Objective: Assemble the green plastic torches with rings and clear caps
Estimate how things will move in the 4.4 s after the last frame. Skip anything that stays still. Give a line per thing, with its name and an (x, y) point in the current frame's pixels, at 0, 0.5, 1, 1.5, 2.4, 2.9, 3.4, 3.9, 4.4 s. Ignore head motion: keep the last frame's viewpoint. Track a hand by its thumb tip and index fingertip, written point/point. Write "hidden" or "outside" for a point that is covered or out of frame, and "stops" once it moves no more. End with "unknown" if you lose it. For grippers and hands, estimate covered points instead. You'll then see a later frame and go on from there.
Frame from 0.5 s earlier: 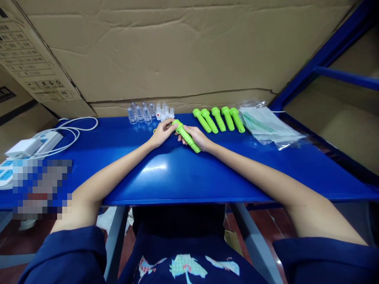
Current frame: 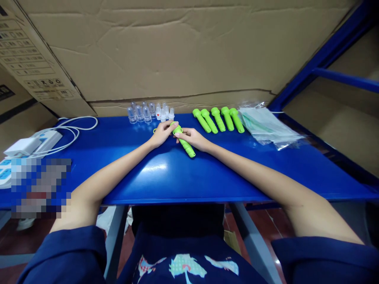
green plastic torch: (184, 140) (185, 141) (185, 141) (185, 140) (185, 140) (188, 125) (185, 130) (187, 133) (194, 128)
left hand: (180, 123)/(177, 131) (181, 123)/(178, 131) (180, 125)/(178, 135) (181, 123)/(177, 129) (180, 122)/(176, 128) (187, 130)/(182, 126) (181, 139)/(179, 133) (184, 140)/(187, 133) (190, 132)/(190, 128)
right hand: (172, 136)/(175, 138) (172, 134)/(176, 138) (171, 135)/(176, 139) (171, 134)/(176, 138) (172, 133)/(176, 138) (181, 128)/(180, 122) (184, 132)/(179, 126) (186, 134)/(180, 125) (187, 130)/(185, 122)

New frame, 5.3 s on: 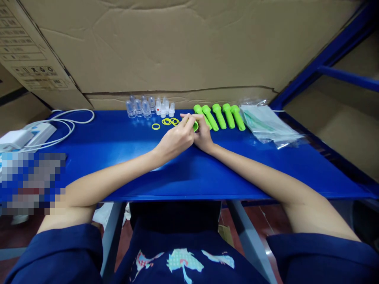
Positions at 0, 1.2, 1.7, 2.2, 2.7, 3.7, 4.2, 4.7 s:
green plastic torch: (195, 125) (198, 122) (194, 119) (183, 120) (180, 120) (185, 115) (195, 111) (194, 113)
left hand: (189, 129)/(193, 123) (188, 128)/(188, 125) (191, 126)/(189, 119) (174, 109)/(169, 116) (166, 106)/(164, 107) (176, 109)/(173, 100) (169, 125)/(171, 120) (166, 125)/(169, 122)
right hand: (185, 126)/(186, 118) (186, 128)/(184, 118) (184, 125)/(184, 116) (181, 126)/(179, 120) (180, 130)/(177, 121) (179, 130)/(179, 122) (186, 125)/(190, 122) (191, 123)/(196, 112)

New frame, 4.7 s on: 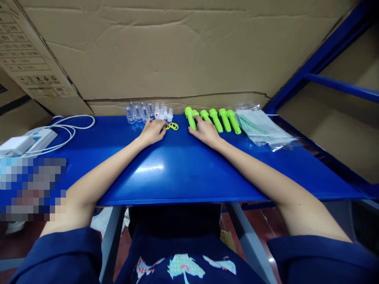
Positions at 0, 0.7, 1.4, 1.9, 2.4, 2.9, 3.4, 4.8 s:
green plastic torch: (197, 114) (197, 114) (197, 114) (201, 119) (186, 119) (176, 124) (181, 122) (191, 151)
yellow rubber ring: hidden hidden hidden (164, 124) (161, 121) (163, 123) (169, 118) (180, 132)
left hand: (165, 129)/(168, 127) (166, 127)/(168, 127) (167, 125)/(168, 125) (163, 117)/(163, 117) (159, 114)/(159, 115) (160, 115)/(164, 114) (169, 122)/(168, 114) (180, 140)/(183, 117)
right hand: (190, 128)/(194, 117) (187, 132)/(188, 123) (193, 121)/(197, 118) (199, 125)/(202, 119) (188, 125)/(186, 116) (186, 129)/(180, 122) (188, 128)/(182, 121) (181, 128)/(174, 126)

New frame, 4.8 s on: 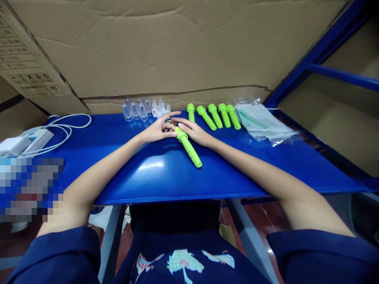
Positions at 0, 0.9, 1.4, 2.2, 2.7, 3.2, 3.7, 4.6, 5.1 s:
green plastic torch: (189, 148) (180, 151) (180, 146) (176, 145) (170, 132) (168, 135) (167, 137) (168, 124) (153, 130)
yellow rubber ring: (177, 129) (177, 130) (177, 127) (177, 125) (172, 112) (174, 119) (174, 120) (172, 120) (169, 125)
left hand: (178, 137)/(181, 114) (177, 131)/(181, 120) (177, 128)/(178, 123) (177, 125)/(175, 124) (172, 111)/(170, 111) (175, 124)/(173, 118) (181, 130)/(173, 119) (169, 117)/(169, 119) (169, 127)/(168, 124)
right hand: (178, 125)/(171, 122) (181, 131)/(179, 130) (179, 126)/(178, 128) (178, 127)/(179, 126) (173, 114)/(175, 111) (173, 120)/(178, 119) (172, 120)/(178, 120) (173, 119)/(175, 123) (169, 126)/(170, 124)

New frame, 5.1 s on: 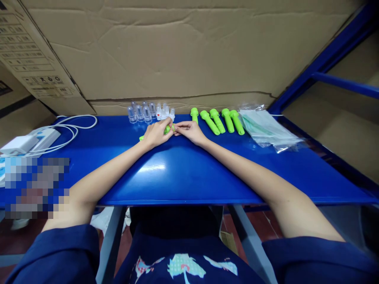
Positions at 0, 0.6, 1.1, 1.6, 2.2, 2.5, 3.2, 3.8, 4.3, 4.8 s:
green plastic torch: (157, 133) (158, 133) (157, 133) (160, 133) (160, 133) (161, 133) (161, 134) (161, 135) (161, 136) (166, 126)
left hand: (172, 130)/(171, 127) (175, 133)/(174, 130) (172, 133)/(172, 130) (173, 130)/(172, 129) (175, 132)/(173, 130) (175, 133)/(174, 131) (174, 134)/(176, 129) (176, 136)/(175, 129) (175, 137)/(175, 131) (175, 122)/(175, 119)
right hand: (173, 129)/(174, 127) (175, 134)/(175, 131) (174, 132)/(173, 130) (173, 132)/(177, 129) (174, 131)/(177, 126) (173, 131)/(179, 123) (175, 132)/(177, 120) (174, 134)/(176, 123) stops

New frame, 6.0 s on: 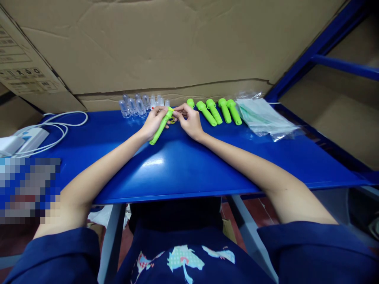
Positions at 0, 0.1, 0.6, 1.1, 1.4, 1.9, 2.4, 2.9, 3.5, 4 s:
green plastic torch: (161, 127) (161, 128) (160, 131) (161, 135) (162, 134) (164, 132) (163, 133) (164, 135) stops
yellow rubber ring: (172, 111) (172, 112) (171, 116) (170, 119) (171, 119) (168, 113) (169, 116) (170, 118) stops
left hand: (168, 105)/(168, 110) (169, 106)/(169, 112) (170, 108)/(170, 119) (176, 117)/(168, 118) (173, 116)/(167, 119) (165, 111)/(164, 115) (165, 112)/(165, 117) (171, 117)/(166, 119) stops
right hand: (170, 112)/(173, 113) (171, 111)/(175, 114) (171, 118)/(171, 120) (172, 123)/(176, 126) (170, 123)/(177, 125) (167, 120)/(165, 113) (171, 117)/(167, 118) (172, 124)/(172, 125) (173, 126)/(176, 127) (177, 127)/(177, 128)

